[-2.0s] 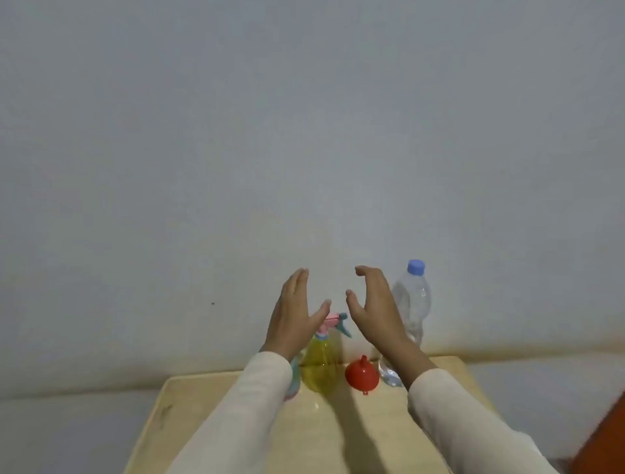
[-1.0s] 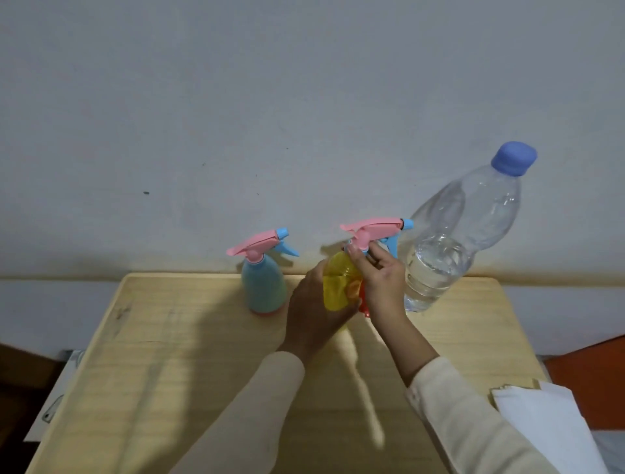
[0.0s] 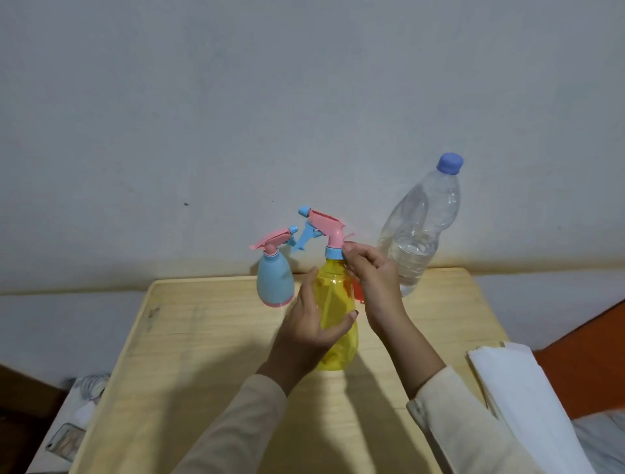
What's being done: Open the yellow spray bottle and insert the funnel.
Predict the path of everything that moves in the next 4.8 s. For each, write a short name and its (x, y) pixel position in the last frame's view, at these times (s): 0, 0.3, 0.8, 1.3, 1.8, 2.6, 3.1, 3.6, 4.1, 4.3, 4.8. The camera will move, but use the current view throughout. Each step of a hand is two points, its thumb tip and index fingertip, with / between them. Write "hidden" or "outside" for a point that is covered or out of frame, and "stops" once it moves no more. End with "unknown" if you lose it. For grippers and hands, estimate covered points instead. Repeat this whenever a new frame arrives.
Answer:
yellow spray bottle body: (335, 315) (328, 333) (315, 339) (288, 347) (287, 332) (281, 329) (282, 334) (288, 342) (292, 355) stops
pink and blue spray head with tube: (325, 227) (326, 235) (319, 238) (402, 168) (347, 318) (326, 328) stops
red plastic funnel: (358, 290) (358, 290) (358, 290) (358, 290) (358, 290) (352, 282) (348, 287) (345, 296) (343, 319) (343, 319) (321, 314)
left hand: (361, 316)/(318, 266) (351, 330)/(314, 276) (338, 332)/(300, 276) (307, 350)/(279, 303) (306, 332)/(273, 299) (297, 338)/(264, 301) (298, 347)/(264, 309) (308, 354)/(273, 316) (308, 366)/(276, 321) stops
right hand: (341, 248)/(339, 248) (319, 265)/(335, 256) (317, 269)/(309, 264) (379, 195)/(377, 188) (343, 339)/(352, 333) (345, 297)/(360, 270) (339, 300)/(355, 273) (341, 307)/(345, 292) (349, 319)/(344, 310) (346, 317)/(345, 307) (308, 331)/(324, 296)

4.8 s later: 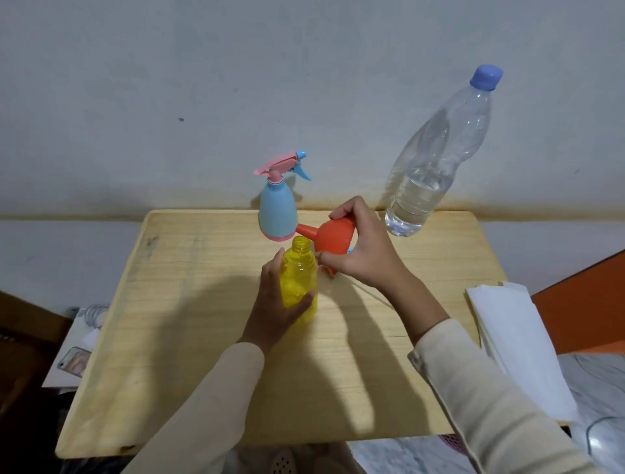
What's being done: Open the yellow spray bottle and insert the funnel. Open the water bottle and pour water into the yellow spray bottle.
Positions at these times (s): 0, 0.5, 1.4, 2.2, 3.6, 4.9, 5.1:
red plastic funnel: (332, 236) (317, 236) (273, 228) (284, 233) (290, 230) stops
large clear water bottle: (441, 156) (441, 156) (441, 156) (441, 156) (509, 227) (544, 320) (541, 317)
blue water bottle cap: (486, 77) (486, 77) (486, 77) (486, 77) (583, 152) outside outside
left hand: (314, 290)/(283, 245) (307, 285)/(275, 245) (306, 284)/(276, 250) (322, 279)/(279, 254) (549, 230)/(510, 169) outside outside
right hand: (317, 254)/(333, 220) (300, 254)/(313, 223) (236, 228)/(260, 210) (279, 259)/(286, 186) (463, 259)/(493, 236) (538, 318)/(557, 239) (537, 322)/(558, 241)

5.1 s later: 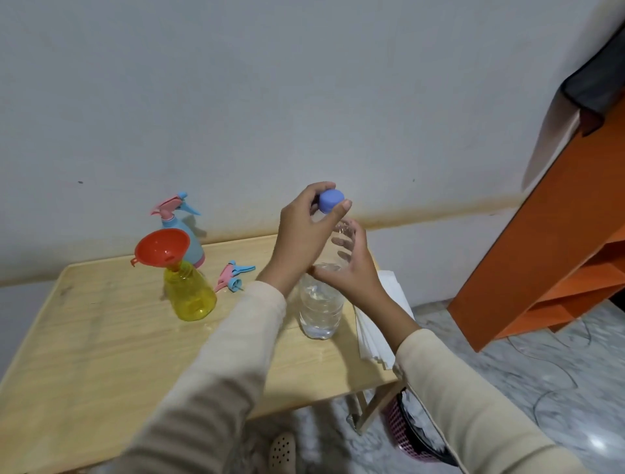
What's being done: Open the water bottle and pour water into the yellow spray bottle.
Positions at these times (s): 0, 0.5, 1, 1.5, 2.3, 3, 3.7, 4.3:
large clear water bottle: (327, 271) (326, 273) (324, 274) (324, 275) (323, 275) (324, 272) (326, 267) (308, 263)
blue water bottle cap: (331, 200) (330, 203) (328, 206) (328, 206) (328, 203) (270, 335) (274, 339) (277, 341)
left hand: (347, 199)/(337, 187) (339, 206)/(337, 193) (329, 210)/(337, 195) (346, 210)/(330, 194) (345, 203)/(323, 196) (277, 342)/(269, 328) (345, 270)/(302, 220) (323, 261)/(275, 212)
right hand: (306, 268)/(337, 220) (311, 281)/(331, 222) (311, 281)/(329, 220) (309, 280)/(329, 222) (309, 281)/(328, 226) (309, 280)/(332, 223) (306, 315)/(332, 256) (291, 307)/(322, 260)

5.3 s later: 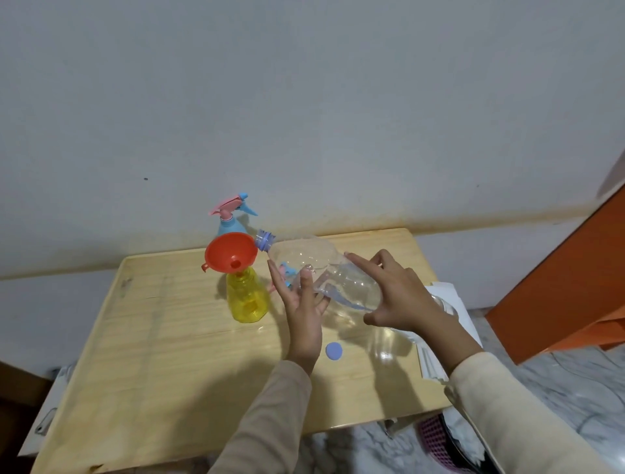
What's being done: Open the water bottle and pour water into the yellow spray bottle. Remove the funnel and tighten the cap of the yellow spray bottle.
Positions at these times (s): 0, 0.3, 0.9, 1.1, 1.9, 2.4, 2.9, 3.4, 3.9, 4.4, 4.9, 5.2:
large clear water bottle: (347, 279) (349, 275) (347, 266) (346, 264) (349, 265) (345, 270) (370, 264) (417, 251) (424, 259) (423, 261) (406, 270) (406, 270)
left hand: (311, 267)/(274, 248) (304, 263)/(271, 250) (293, 262)/(266, 257) (290, 260)/(265, 254) (291, 263)/(267, 260) (295, 260)/(270, 252) (372, 240)/(330, 204) (438, 249)/(420, 202) (449, 260)/(426, 212) (436, 264)/(415, 215) (278, 272)/(251, 223) (220, 280)/(178, 240)
right hand: (364, 314)/(346, 249) (367, 306)/(344, 241) (370, 292)/(337, 235) (369, 289)/(335, 233) (372, 289)/(337, 233) (367, 298)/(339, 239) (368, 311)/(387, 237) (386, 288)/(425, 240) (396, 296)/(429, 249) (417, 293)/(437, 263) (324, 296)/(339, 266) (228, 266)/(253, 224)

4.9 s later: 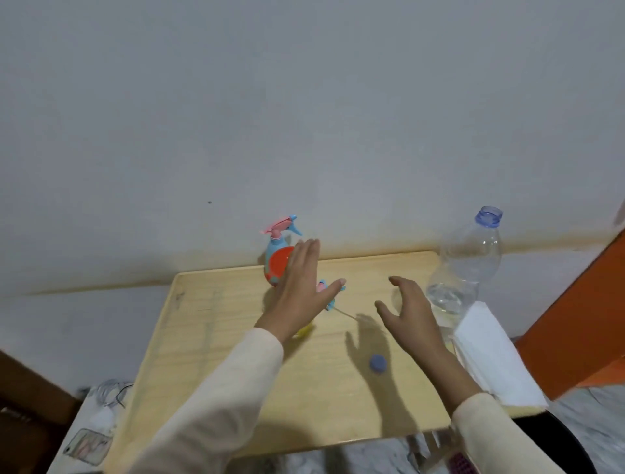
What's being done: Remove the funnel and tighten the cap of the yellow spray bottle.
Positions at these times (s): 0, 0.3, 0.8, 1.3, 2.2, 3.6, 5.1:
yellow spray bottle body: (304, 330) (304, 330) (292, 309) (293, 306) (292, 306) (293, 302) (293, 309)
pink and blue spray head with tube: (325, 291) (325, 291) (325, 291) (325, 291) (325, 291) (318, 292) (285, 259)
red plastic funnel: (280, 263) (280, 263) (283, 263) (285, 252) (287, 251) (375, 298) (375, 298)
left hand: (340, 275)/(314, 235) (283, 285)/(246, 251) (299, 299)/(285, 278) (301, 294)/(284, 281) (301, 296)/(283, 284) (302, 297)/(284, 282) (313, 312)/(278, 290)
right hand: (375, 300)/(386, 274) (292, 273)/(310, 237) (267, 277)/(283, 238) (267, 267)/(282, 230) (273, 269)/(284, 230) (315, 301)/(325, 292) (283, 275)/(283, 268)

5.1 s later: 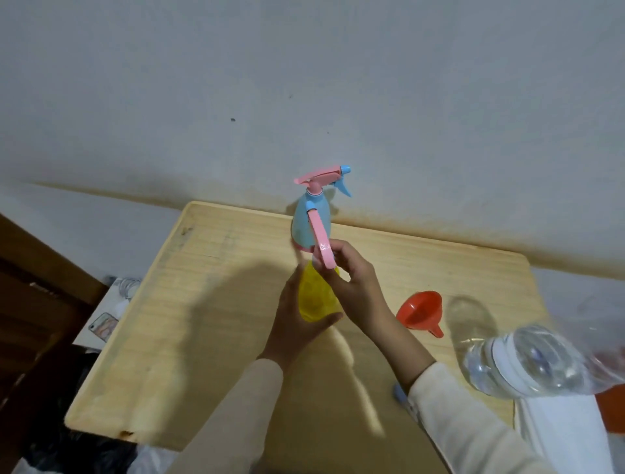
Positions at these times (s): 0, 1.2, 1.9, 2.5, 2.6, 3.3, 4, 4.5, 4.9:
yellow spray bottle body: (317, 292) (317, 306) (291, 380) (262, 391) (256, 395) (244, 370) (248, 376) (259, 369) (283, 386)
pink and blue spray head with tube: (321, 237) (367, 205) (390, 314) (339, 360) hidden (167, 250) (306, 339) (324, 364) (336, 356)
left hand: (341, 310)/(304, 263) (328, 327)/(309, 258) (313, 406)/(283, 304) (284, 427)/(250, 305) (280, 429)/(244, 309) (265, 401)/(218, 290) (266, 409)/(224, 294) (297, 419)/(235, 317) (320, 452)/(266, 303)
right hand: (313, 262)/(315, 248) (343, 216)/(348, 214) (312, 262)/(336, 249) (311, 280)/(314, 242) (303, 274)/(291, 272) (286, 250)/(266, 233) (278, 265)/(283, 229) (312, 258)/(277, 272) (319, 272)/(290, 282)

